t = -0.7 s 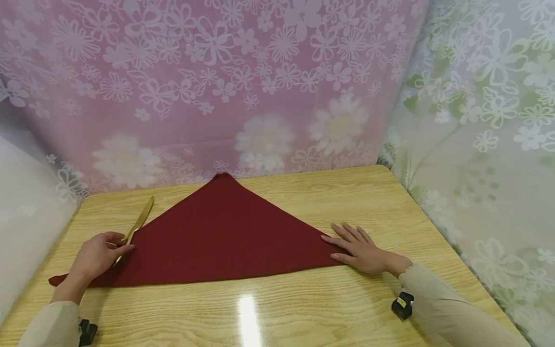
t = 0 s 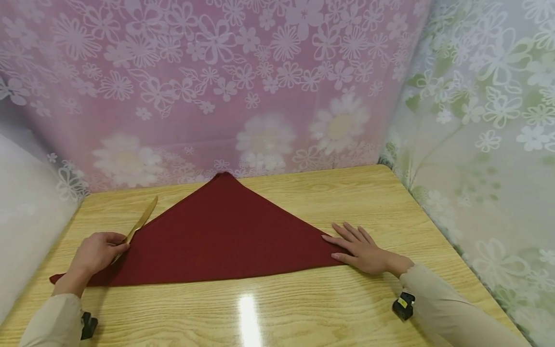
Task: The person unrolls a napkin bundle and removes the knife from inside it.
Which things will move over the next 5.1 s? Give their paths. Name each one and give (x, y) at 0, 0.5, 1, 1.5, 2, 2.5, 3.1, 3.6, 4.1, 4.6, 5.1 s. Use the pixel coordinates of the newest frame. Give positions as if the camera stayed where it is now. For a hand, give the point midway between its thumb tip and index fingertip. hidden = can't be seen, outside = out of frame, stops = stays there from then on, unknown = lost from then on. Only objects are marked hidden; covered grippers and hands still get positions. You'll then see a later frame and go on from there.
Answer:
gold table knife: (134, 229) (136, 229) (136, 228) (135, 229) (132, 228) (143, 215) (176, 205) (197, 204) (210, 203) (226, 201) (250, 196)
left hand: (135, 243) (135, 243) (135, 242) (134, 242) (133, 245) (144, 230) (176, 219) (196, 217) (208, 216) (224, 213) (248, 207)

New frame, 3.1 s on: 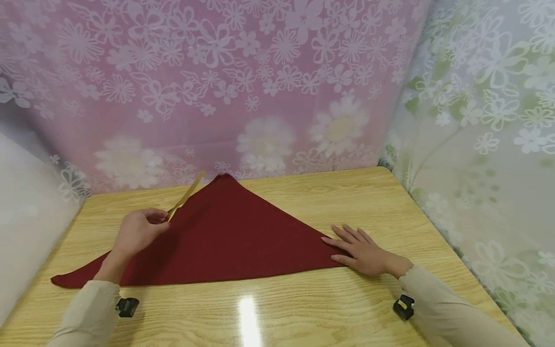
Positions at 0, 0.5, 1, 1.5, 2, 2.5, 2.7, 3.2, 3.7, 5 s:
gold table knife: (177, 206) (198, 205) (210, 204) (226, 202) (250, 198) (276, 191) (284, 190) (298, 199) (302, 202) (305, 202)
left hand: (176, 220) (196, 218) (208, 217) (224, 214) (248, 208) (275, 198) (284, 197) (295, 204) (298, 205) (301, 202)

